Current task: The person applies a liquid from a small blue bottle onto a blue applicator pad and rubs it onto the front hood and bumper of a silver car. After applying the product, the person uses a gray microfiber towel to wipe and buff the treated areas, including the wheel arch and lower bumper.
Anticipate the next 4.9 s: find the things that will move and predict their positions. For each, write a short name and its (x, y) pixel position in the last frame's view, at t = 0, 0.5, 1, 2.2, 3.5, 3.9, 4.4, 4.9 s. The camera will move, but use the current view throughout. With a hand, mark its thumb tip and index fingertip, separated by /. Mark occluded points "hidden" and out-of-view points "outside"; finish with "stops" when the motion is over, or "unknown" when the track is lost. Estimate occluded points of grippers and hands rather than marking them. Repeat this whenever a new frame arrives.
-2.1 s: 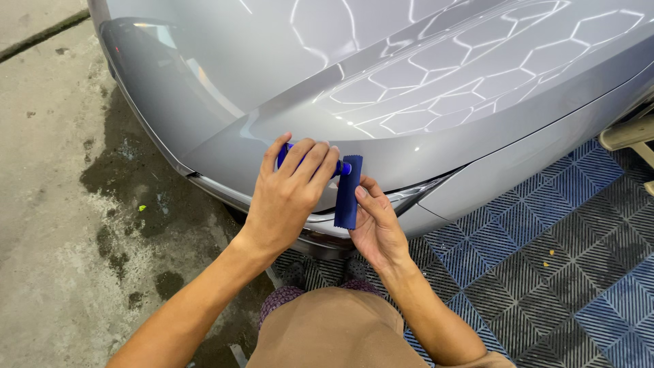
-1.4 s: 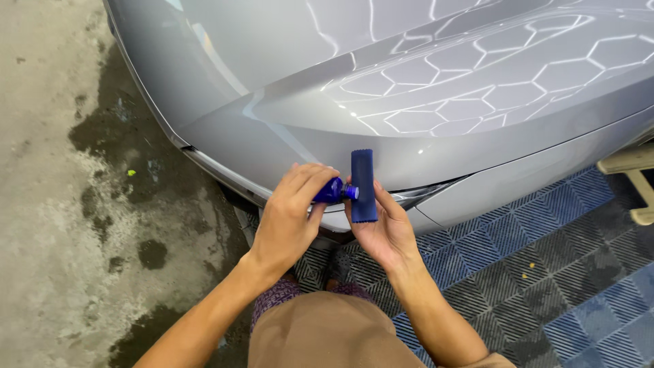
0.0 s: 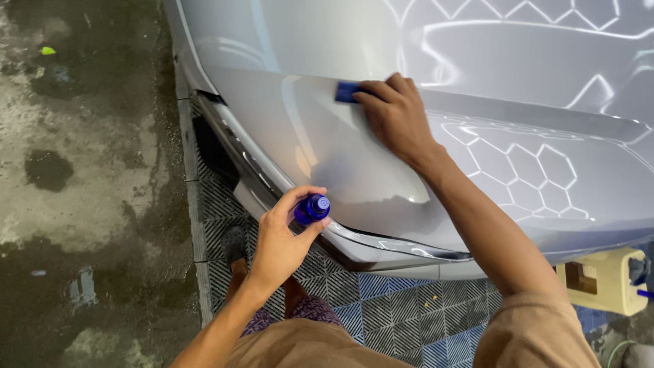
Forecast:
small blue bottle: (313, 209) (236, 227) (245, 221) (329, 207) (382, 204) (402, 202) (393, 206) (276, 220)
blue applicator pad: (356, 94) (219, 98) (290, 169) (419, 237) (502, 200) (487, 104) (508, 113) (266, 83)
left hand: (328, 219)/(321, 191) (255, 236)/(240, 208) (260, 230)/(250, 204) (341, 216)/(336, 191) (394, 214)/(389, 190) (412, 215)/(407, 189) (405, 218)/(400, 192) (293, 228)/(281, 203)
right hand: (368, 110)/(357, 97) (240, 101)/(226, 104) (312, 174)/(298, 171) (443, 247)/(420, 236) (523, 213)/(508, 197) (500, 118)/(496, 109) (510, 130)/(509, 119) (272, 99)/(261, 87)

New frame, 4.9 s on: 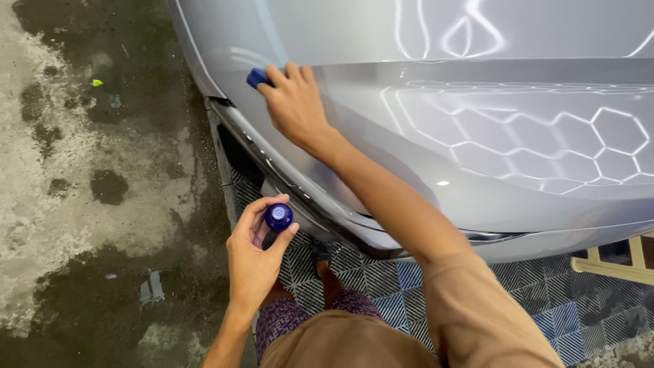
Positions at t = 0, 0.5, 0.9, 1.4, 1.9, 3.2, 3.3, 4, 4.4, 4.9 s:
small blue bottle: (278, 217) (244, 202) (242, 201) (258, 205) (289, 212) (453, 240) (456, 236) (421, 197) (386, 193) (279, 210)
blue applicator pad: (264, 81) (407, 105) (271, 117) (311, 145) (370, 179) (454, 200) (509, 191) (452, 80) (616, 85) (287, 83)
left hand: (295, 224)/(282, 200) (259, 212)/(250, 187) (258, 212)/(249, 186) (272, 217)/(266, 190) (303, 225)/(299, 195) (461, 254)/(462, 226) (465, 250)/(465, 222) (432, 211)/(427, 184) (400, 204)/(393, 177) (296, 215)/(282, 193)
right hand: (271, 96)/(259, 85) (400, 114)/(400, 100) (283, 136)/(274, 123) (316, 166)/(311, 149) (366, 200)/(367, 187) (455, 221)/(458, 204) (515, 214)/(511, 199) (461, 103)/(461, 87) (609, 95)/(624, 83) (302, 90)/(287, 85)

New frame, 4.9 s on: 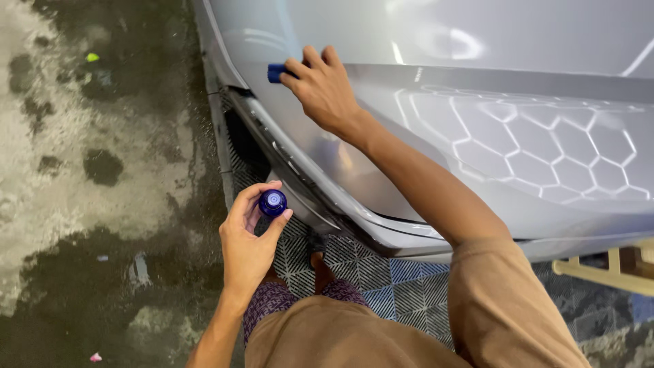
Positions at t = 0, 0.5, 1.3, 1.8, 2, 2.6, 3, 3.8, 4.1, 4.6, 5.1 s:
small blue bottle: (272, 203) (243, 204) (271, 197) (353, 198) (377, 199) (423, 207) (446, 221) (500, 245) (514, 247) (554, 260) (561, 256)
blue applicator pad: (284, 74) (314, 178) (393, 219) (405, 74) (587, 96) (588, 149) (513, 157) (483, 225) outside outside (587, 199)
left hand: (288, 209)/(276, 186) (260, 211)/(246, 186) (288, 204)/(276, 182) (367, 208)/(358, 181) (392, 209)/(383, 182) (435, 217)/(429, 190) (455, 233)/(453, 206) (504, 259)/(508, 230) (517, 260)/(522, 233) (555, 275)/(562, 248) (563, 269)/(568, 238)
right hand: (300, 82)/(285, 76) (336, 193)/(321, 183) (414, 225)/(391, 218) (413, 96)/(408, 83) (580, 110)/(587, 98) (583, 162)/(584, 150) (512, 181)/(516, 166) (477, 248)/(486, 231) (628, 262)/(649, 264) (650, 254)/outside (578, 219)/(587, 202)

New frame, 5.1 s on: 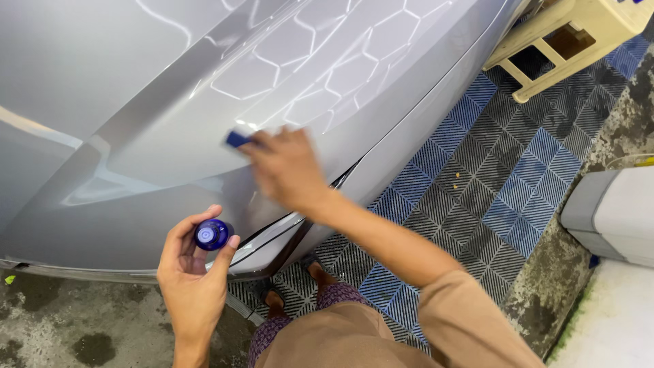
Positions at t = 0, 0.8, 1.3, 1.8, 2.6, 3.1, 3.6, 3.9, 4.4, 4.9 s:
small blue bottle: (212, 234) (162, 244) (146, 238) (91, 276) outside outside outside (27, 361) (71, 316) (133, 270)
blue applicator pad: (243, 142) (177, 124) outside (104, 114) (75, 272) (23, 246) (175, 251) (59, 183) (188, 160) (284, 147)
left hand: (235, 238)/(209, 212) (187, 245)/(155, 223) (172, 238)/(140, 218) (116, 272)/(83, 259) outside outside (35, 360)/(0, 356) (52, 349)/(14, 343) (95, 308)/(61, 299) (156, 265)/(126, 253)
right hand: (262, 161)/(247, 144) (205, 144)/(183, 133) (286, 4)/outside (127, 123)/(109, 116) (87, 260)/(85, 268) (33, 228)/(31, 244) (194, 235)/(175, 251) (81, 170)/(68, 179) (207, 137)/(189, 150) (306, 129)/(283, 139)

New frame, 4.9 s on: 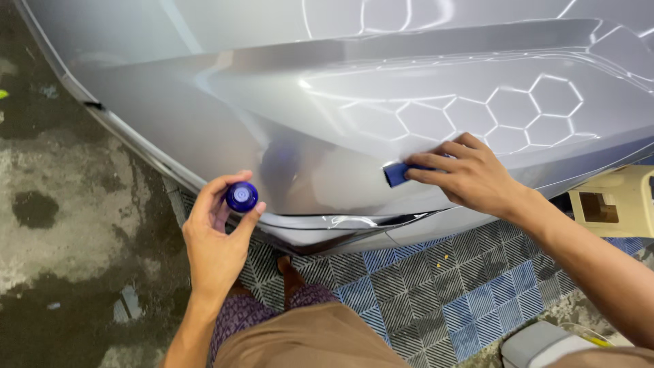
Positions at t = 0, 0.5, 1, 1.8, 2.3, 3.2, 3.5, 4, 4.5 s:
small blue bottle: (241, 196) (282, 179) (303, 170) (247, 183) (98, 221) (94, 208) (81, 208) (125, 207) (192, 210)
blue applicator pad: (404, 172) (427, 78) (439, 47) (417, 40) (140, 65) (170, 97) (338, 104) (247, 124) (279, 157)
left hand: (261, 205)/(245, 179) (300, 190)/(284, 162) (318, 180)/(305, 149) (267, 190)/(250, 162) (126, 224)/(95, 198) (123, 216)/(97, 186) (110, 217)/(85, 188) (150, 217)/(129, 185) (213, 224)/(199, 191)
right hand: (433, 171)/(410, 166) (445, 90)/(435, 81) (466, 57)/(452, 50) (426, 58)/(421, 47) (153, 81)/(139, 71) (187, 121)/(176, 104) (331, 111)/(328, 96) (258, 152)/(246, 135) (283, 179)/(282, 164)

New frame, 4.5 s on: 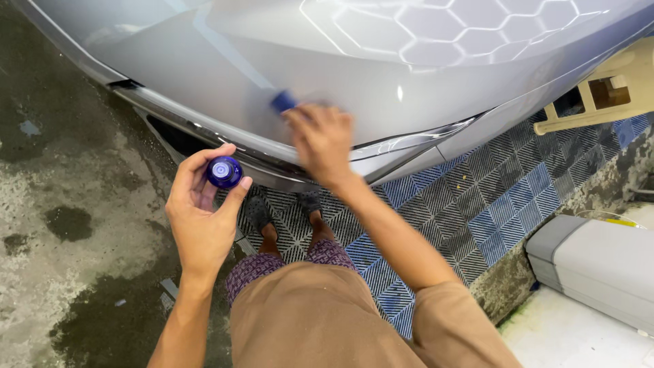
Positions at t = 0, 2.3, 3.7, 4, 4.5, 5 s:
small blue bottle: (224, 172) (421, 100) (513, 127) outside outside outside
blue applicator pad: (287, 105) hidden (581, 108) outside outside outside
left hand: (248, 181)/(225, 151) (434, 107)/(418, 78) (536, 135)/(525, 105) outside outside outside

